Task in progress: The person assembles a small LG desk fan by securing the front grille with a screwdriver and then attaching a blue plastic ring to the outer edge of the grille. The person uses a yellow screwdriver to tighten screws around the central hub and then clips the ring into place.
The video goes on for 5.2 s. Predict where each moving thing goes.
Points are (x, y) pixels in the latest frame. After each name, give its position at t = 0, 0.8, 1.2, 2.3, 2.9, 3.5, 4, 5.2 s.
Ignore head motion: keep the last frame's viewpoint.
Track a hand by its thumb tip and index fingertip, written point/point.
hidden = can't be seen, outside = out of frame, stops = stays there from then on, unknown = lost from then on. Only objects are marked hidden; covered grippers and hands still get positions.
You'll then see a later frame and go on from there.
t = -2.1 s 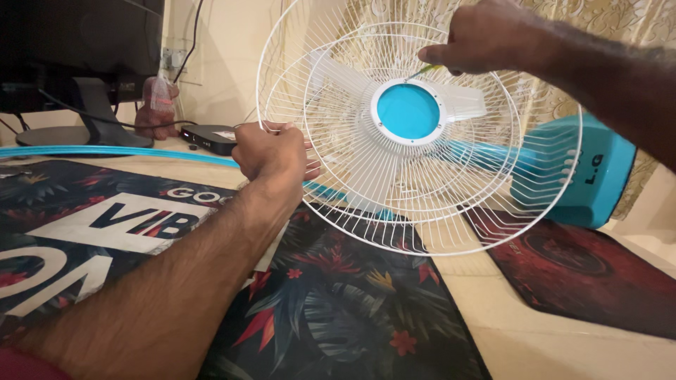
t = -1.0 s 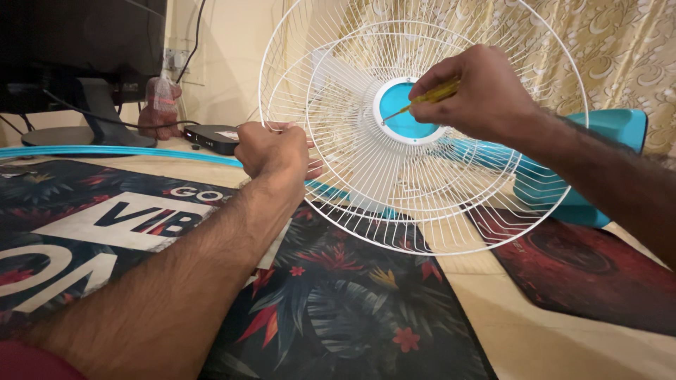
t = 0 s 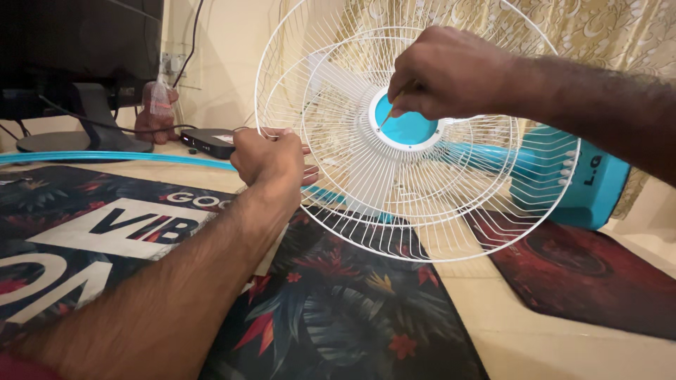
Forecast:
white wire front fan grille with blue hub: (407, 117) (406, 118) (405, 118) (378, 95) (379, 93) (421, 78) (424, 43) (404, 59)
yellow screwdriver: (395, 107) (394, 112) (407, 124) (548, 235) (555, 239) (574, 251) stops
left hand: (292, 134)/(292, 137) (293, 133)/(293, 137) (291, 134)/(291, 136) (267, 136)/(268, 133) (269, 142)/(271, 143) (285, 75)/(298, 106) (234, 58)/(274, 83) (316, 89)/(291, 115)
right hand: (401, 108)/(398, 97) (391, 103)/(408, 97) (419, 120)/(422, 120) (560, 240)/(559, 236) (523, 199)/(579, 112) (525, 148)/(588, 135) (506, 92)/(561, 55) (522, 100)/(502, 117)

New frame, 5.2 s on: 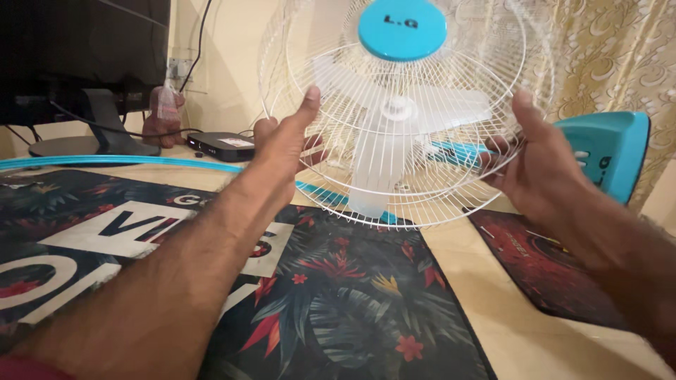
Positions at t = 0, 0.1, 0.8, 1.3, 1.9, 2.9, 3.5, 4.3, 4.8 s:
white wire front fan grille with blue hub: (402, 58) (406, 63) (398, 85) (400, 101) (402, 122) (390, 130) (386, 125) stops
blue plastic rim ring: (150, 159) (150, 159) (150, 159) (150, 159) (150, 159) (150, 159) (149, 166) (127, 133) (127, 94)
left hand: (314, 89)/(291, 116) (319, 97)/(300, 117) (289, 104)/(273, 148) (301, 109)/(275, 149) (277, 118)/(265, 156) (231, 145)/(219, 147) (293, 186)/(300, 161) (210, 153)/(201, 141) (217, 133)/(177, 103)
right hand: (524, 97)/(504, 116) (518, 108)/(497, 129) (519, 130)/(502, 158) (517, 133)/(522, 175) (523, 147)/(524, 184) (520, 146)/(509, 171) (524, 141)/(504, 171) (516, 148)/(502, 180) (516, 147)/(497, 186)

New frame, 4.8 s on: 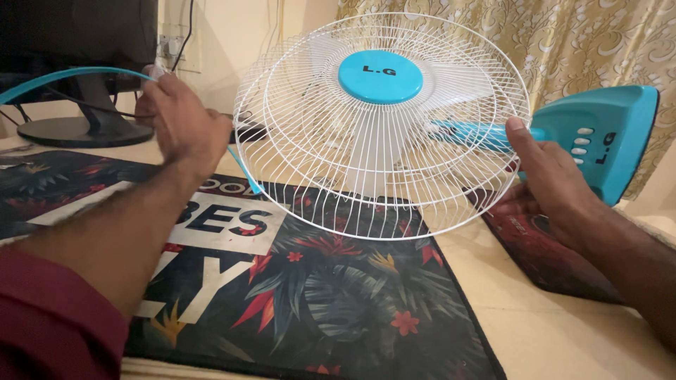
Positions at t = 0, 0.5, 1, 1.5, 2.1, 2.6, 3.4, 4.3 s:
blue plastic rim ring: (111, 71) (111, 28) (296, 26) (421, 52) (493, 66) (514, 115) (578, 48) (614, 44)
left hand: (210, 114)/(167, 82) (189, 93)/(156, 36) (270, 80)/(315, 42) (358, 99)/(409, 92) (423, 123)/(481, 114) (467, 183)/(493, 176) (409, 104)/(418, 75) (219, 167)/(205, 161)
right hand: (518, 123)/(498, 166) (520, 125)/(496, 164) (520, 127)/(494, 167) (519, 127)/(513, 163) (515, 129)/(537, 144) (562, 108)/(530, 97) (573, 79)/(575, 57) (604, 107)/(616, 96)

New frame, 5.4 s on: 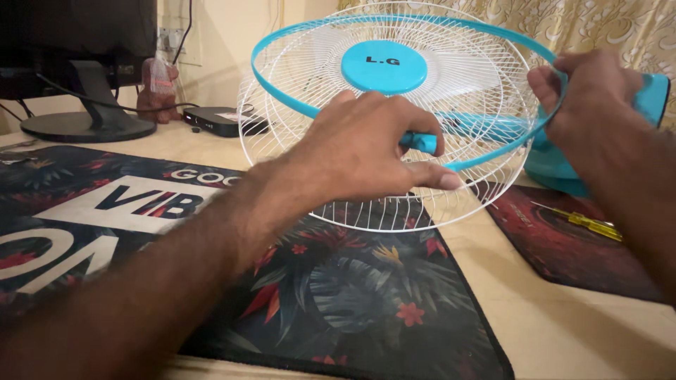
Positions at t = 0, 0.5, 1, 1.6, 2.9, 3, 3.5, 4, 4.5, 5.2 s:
blue plastic rim ring: (401, 19) (397, 76) (390, 77) (396, 75) (365, 53) (359, 60) (348, 53) (455, 31) (418, 37) (404, 41)
small metal screw: hidden hidden hidden hidden hidden (516, 108) (467, 60) (477, 68) (473, 75) (463, 81)
left hand: (453, 191)/(430, 153) (425, 172)/(422, 159) (411, 167)/(423, 145) (413, 164)/(431, 146) (427, 143)/(422, 125) (429, 142)/(419, 123) (459, 76)/(451, 54) (470, 73)/(467, 54) (455, 85)/(454, 64) (436, 94)/(443, 71)
right hand: (572, 63)/(594, 67) (545, 85)/(569, 74) (540, 105)/(555, 91) (531, 193)/(523, 186) (581, 115)/(578, 116) (539, 106)/(535, 101) (492, 63)/(481, 65) (498, 66)/(492, 68) (492, 72)/(487, 72) (483, 80)/(473, 86)

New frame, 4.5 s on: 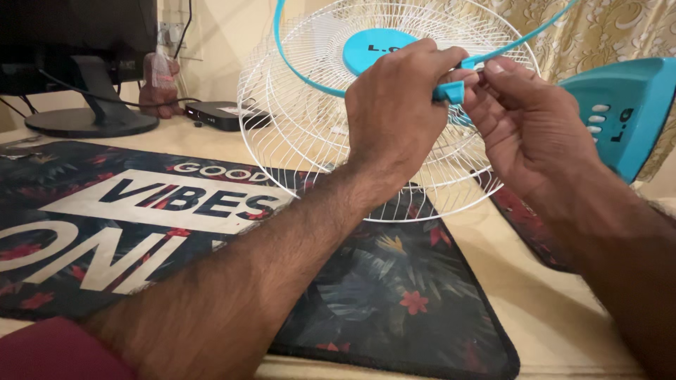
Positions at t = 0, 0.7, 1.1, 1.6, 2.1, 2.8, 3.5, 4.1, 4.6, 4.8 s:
blue plastic rim ring: (423, 32) (409, 35) (410, 39) (411, 45) (402, 48) (400, 56) (397, 55) (397, 55) (373, 53) (350, 65)
small metal screw: (478, 70) (468, 76) (466, 79) (464, 80) hidden hidden hidden hidden (474, 87) (475, 90)
left hand: (460, 80)/(459, 58) (441, 89)/(448, 66) (431, 97)/(451, 67) (433, 99)/(449, 68) (433, 92)/(449, 70) (460, 95)/(438, 92) (435, 107)/(457, 85) (447, 93)/(454, 74) (435, 86)/(405, 38) (443, 82)/(429, 78)
right hand: (497, 66)/(492, 66) (489, 75)/(478, 81) (486, 82)/(470, 88) (486, 84)/(468, 88) (495, 93)/(465, 92) (471, 82)/(462, 96) (477, 81)/(470, 90) (478, 86)/(472, 93) (495, 78)/(491, 86) (493, 79)/(490, 85)

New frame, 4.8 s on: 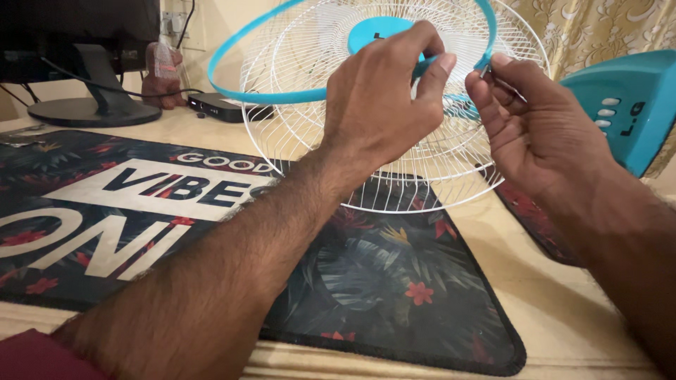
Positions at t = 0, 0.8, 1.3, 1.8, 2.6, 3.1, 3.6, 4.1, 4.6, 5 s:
blue plastic rim ring: (352, 44) (380, 45) (378, 44) (358, 51) (342, 49) (360, 47) (378, 46) (396, 31) (415, 13) (423, 4)
small metal screw: (483, 72) (477, 74) (478, 71) hidden hidden hidden (467, 108) (469, 99) (466, 91) (467, 90)
left hand: (450, 62)/(436, 58) (464, 88)/(460, 67) (469, 84)/(463, 59) (482, 91)/(464, 67) (461, 100)/(454, 80) (463, 120)/(462, 93) (470, 115)/(469, 91) (473, 104)/(460, 93) (472, 92)/(462, 74) (465, 99)/(453, 91)
right hand: (502, 60)/(499, 67) (498, 63)/(502, 73) (499, 59)/(498, 69) (494, 60)/(490, 69) (475, 78)/(472, 89) (473, 86)/(480, 102) (490, 90)/(490, 107) (503, 85)/(490, 96) (508, 75)/(492, 89) (501, 76)/(489, 86)

